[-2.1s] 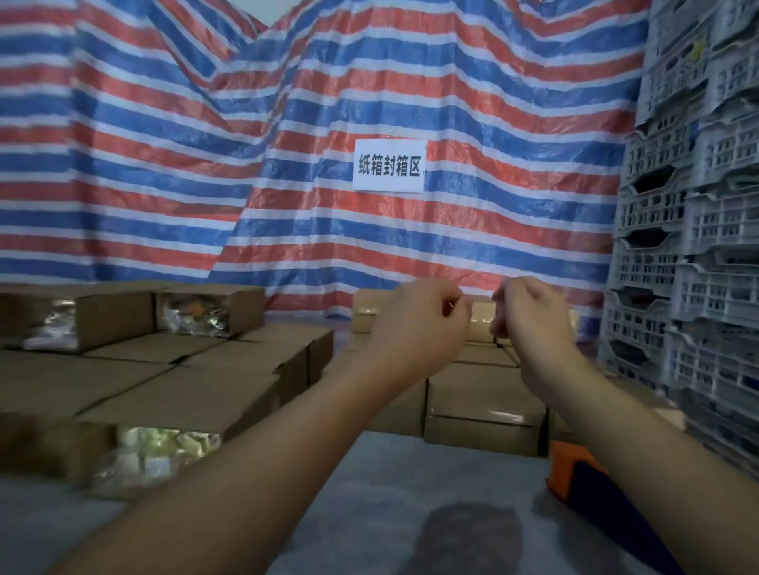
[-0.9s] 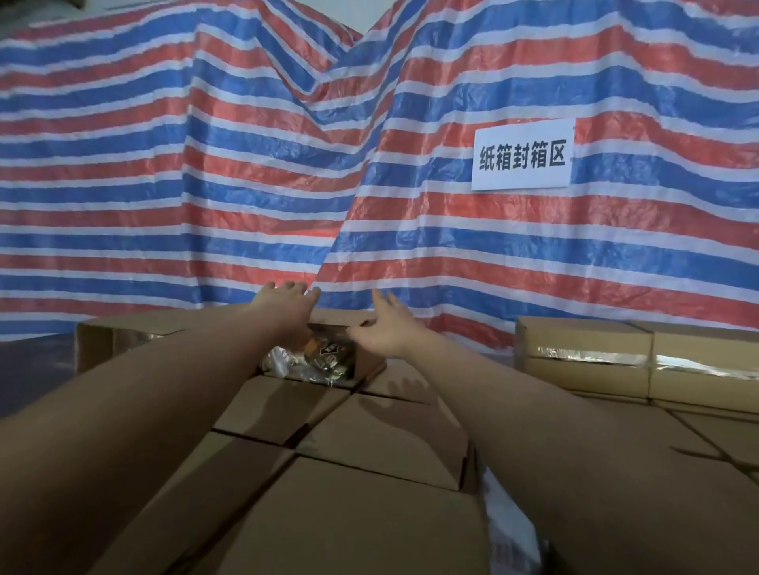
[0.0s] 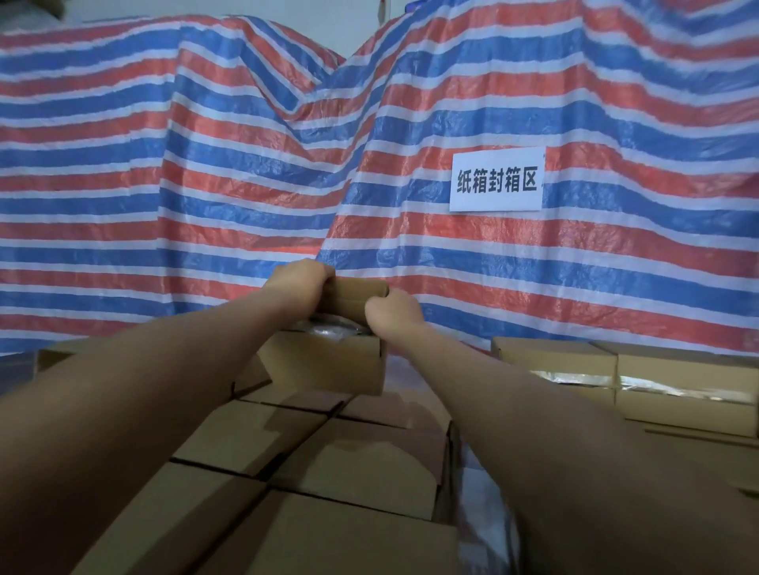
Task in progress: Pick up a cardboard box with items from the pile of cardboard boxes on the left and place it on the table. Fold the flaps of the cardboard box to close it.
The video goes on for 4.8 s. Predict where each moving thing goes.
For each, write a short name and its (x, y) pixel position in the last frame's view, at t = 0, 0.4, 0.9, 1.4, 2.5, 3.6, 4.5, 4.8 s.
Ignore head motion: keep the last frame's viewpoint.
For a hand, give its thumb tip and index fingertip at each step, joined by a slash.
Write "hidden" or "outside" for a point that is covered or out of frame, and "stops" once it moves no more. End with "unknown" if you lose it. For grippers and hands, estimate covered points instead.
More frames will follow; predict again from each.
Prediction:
brown cardboard box: (326, 340) (431, 325) outside hidden hidden hidden hidden hidden
left hand: (315, 283)/(324, 294) (421, 238)/(419, 249) outside outside outside unknown
right hand: (374, 304)/(378, 298) (499, 248)/(476, 268) outside outside outside unknown

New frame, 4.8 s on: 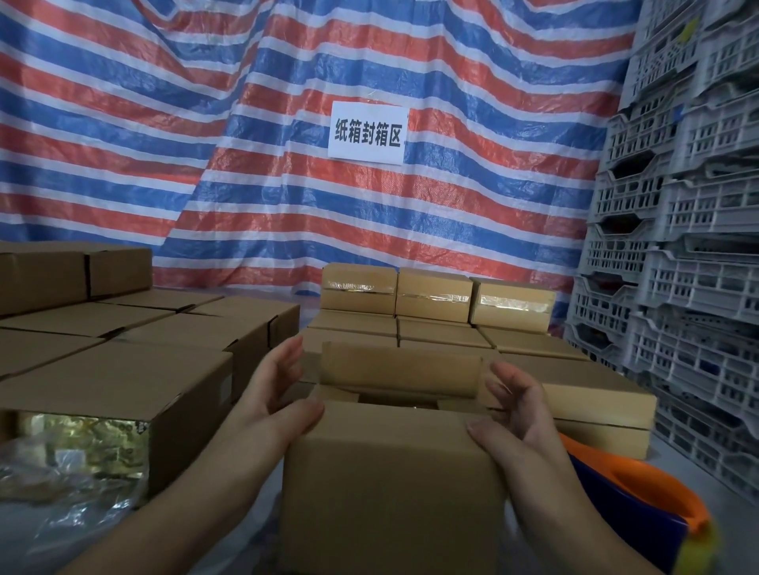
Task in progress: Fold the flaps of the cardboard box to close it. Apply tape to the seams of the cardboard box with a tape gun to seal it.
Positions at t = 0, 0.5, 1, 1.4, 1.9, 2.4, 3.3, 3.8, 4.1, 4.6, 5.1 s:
brown cardboard box: (394, 472) (396, 474) (394, 481) (392, 512) (385, 528) (386, 527) (396, 484) (397, 487) (398, 488) (402, 484) (404, 483)
orange and blue tape gun: (634, 500) (634, 500) (634, 500) (634, 500) (634, 500) (595, 496) (439, 340) (423, 342) (421, 344) (468, 344) (427, 337)
left hand: (324, 402)/(312, 335) (335, 401)/(354, 311) (347, 390)/(360, 409) (478, 481)/(456, 383) (472, 467)/(452, 378) (491, 469)/(451, 379) (317, 293)/(366, 339) (338, 290)/(370, 330) (341, 334)/(345, 344) (323, 335)/(339, 330) (303, 337)/(299, 325)
right hand: (458, 420)/(484, 360) (453, 424)/(443, 376) (468, 410)/(447, 394) (467, 412)/(451, 389) (448, 411)/(433, 381) (549, 479)/(594, 487) (436, 275)/(425, 324) (414, 283)/(417, 332) (411, 283)/(408, 321) (451, 293)/(442, 342) (401, 297)/(406, 333)

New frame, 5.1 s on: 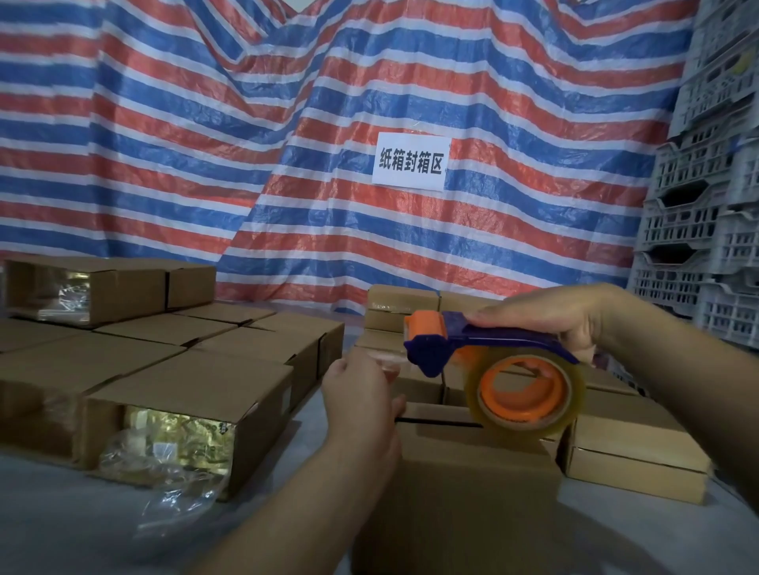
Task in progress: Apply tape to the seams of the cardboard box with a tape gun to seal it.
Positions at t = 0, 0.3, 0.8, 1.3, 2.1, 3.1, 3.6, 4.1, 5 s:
brown cardboard box: (457, 500) (459, 501) (459, 501) (459, 501) (459, 495) (468, 499) (473, 505) (480, 523) (458, 495)
orange and blue tape gun: (504, 370) (501, 374) (472, 384) (467, 387) (468, 386) (545, 400) (582, 416) (621, 432) (682, 456)
left hand: (369, 358)/(361, 347) (370, 342)/(373, 353) (347, 405)/(342, 422) (357, 418)/(350, 437) (385, 396)/(382, 412) (391, 374)/(397, 399) (451, 439)/(440, 389) (548, 498)/(494, 387) (590, 505)/(540, 405)
right hand: (463, 329)/(459, 359) (461, 333)/(459, 368) (417, 354)/(435, 373) (414, 354)/(434, 376) (416, 353)/(434, 375) (466, 376)/(491, 398) unknown

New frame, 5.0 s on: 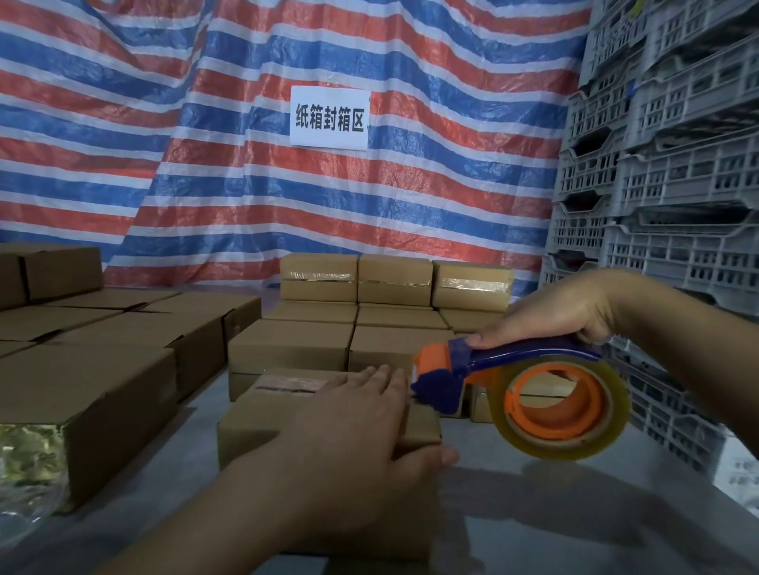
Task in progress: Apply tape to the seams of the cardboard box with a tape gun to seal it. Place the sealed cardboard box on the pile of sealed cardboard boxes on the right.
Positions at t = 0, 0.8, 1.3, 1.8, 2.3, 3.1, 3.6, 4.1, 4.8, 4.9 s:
brown cardboard box: (330, 462) (330, 463) (324, 467) (324, 465) (327, 467) (311, 460) (320, 248) (314, 272) (312, 282) (312, 282)
orange and blue tape gun: (528, 389) (602, 438) (526, 466) (485, 452) stops
left hand: (455, 451)/(422, 356) (457, 460)/(456, 371) (454, 452)/(451, 373) (447, 454)/(441, 376) (256, 337)/(263, 309) (218, 366)/(246, 369) (255, 223)/(269, 237) (277, 249)/(286, 257) (245, 218)/(254, 242) (225, 208)/(235, 229)
right hand: (469, 348)/(490, 384) (530, 443)/(569, 415) (481, 466)/(545, 484) (427, 339)/(412, 360) (421, 358)/(389, 402) (387, 405)/(420, 358) (388, 218)/(362, 233) (350, 251)/(339, 260) (347, 255)/(338, 263) (351, 249)/(345, 259)

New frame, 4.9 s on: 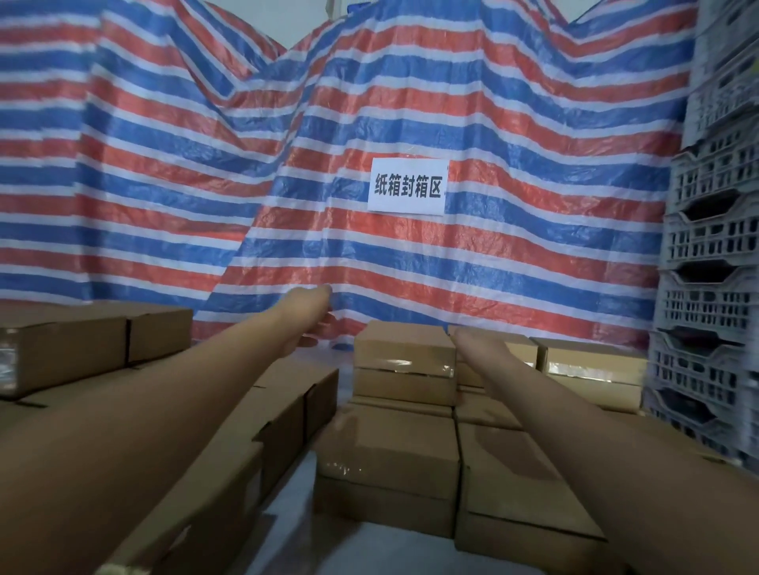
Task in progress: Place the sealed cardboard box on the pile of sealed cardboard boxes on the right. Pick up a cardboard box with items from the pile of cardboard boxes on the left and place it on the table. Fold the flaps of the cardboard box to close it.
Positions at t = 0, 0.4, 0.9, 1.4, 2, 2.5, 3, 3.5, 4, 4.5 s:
brown cardboard box: (202, 510) (202, 510) (202, 510) (200, 495) (264, 492) (458, 552) (465, 574) outside outside outside
left hand: (329, 284)/(336, 306) (222, 285)/(244, 325) (86, 390)/(128, 373) (45, 553)/(96, 447) (150, 426)/(149, 422) (398, 447)/(399, 445) (471, 377)/(467, 374) (581, 565)/outside (540, 558)/(567, 573) (473, 545)/(485, 545)
right hand: (458, 331)/(449, 340) (423, 339)/(406, 360) (217, 386)/(221, 415) outside/(164, 492) (294, 421)/(290, 458) (531, 462)/(530, 494) (586, 405)/(577, 465) (578, 427)/(588, 465) (557, 567)/outside (546, 548)/(527, 558)

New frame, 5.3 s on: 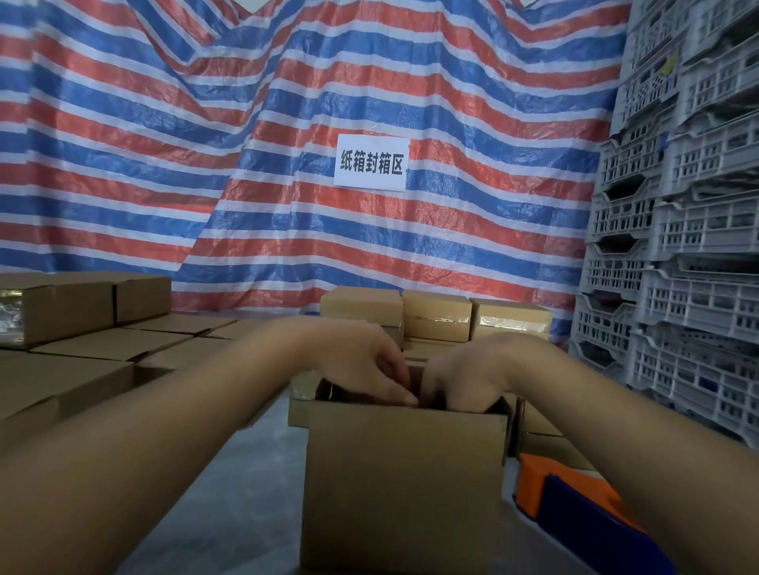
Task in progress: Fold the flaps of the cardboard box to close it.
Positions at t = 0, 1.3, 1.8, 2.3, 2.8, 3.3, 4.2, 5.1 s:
left hand: (413, 396)/(414, 393) (359, 425)/(348, 346) (367, 437)/(374, 393) (371, 428)/(385, 401) (378, 430)/(402, 378) (381, 425)/(402, 409) (371, 428)/(393, 415) (370, 383)/(376, 426)
right hand: (437, 425)/(424, 426) (473, 368)/(470, 379) (500, 424)/(494, 379) (464, 431)/(442, 424) (453, 450)/(437, 407) (451, 432)/(431, 435) (450, 431)/(426, 425) (459, 413)/(449, 381)

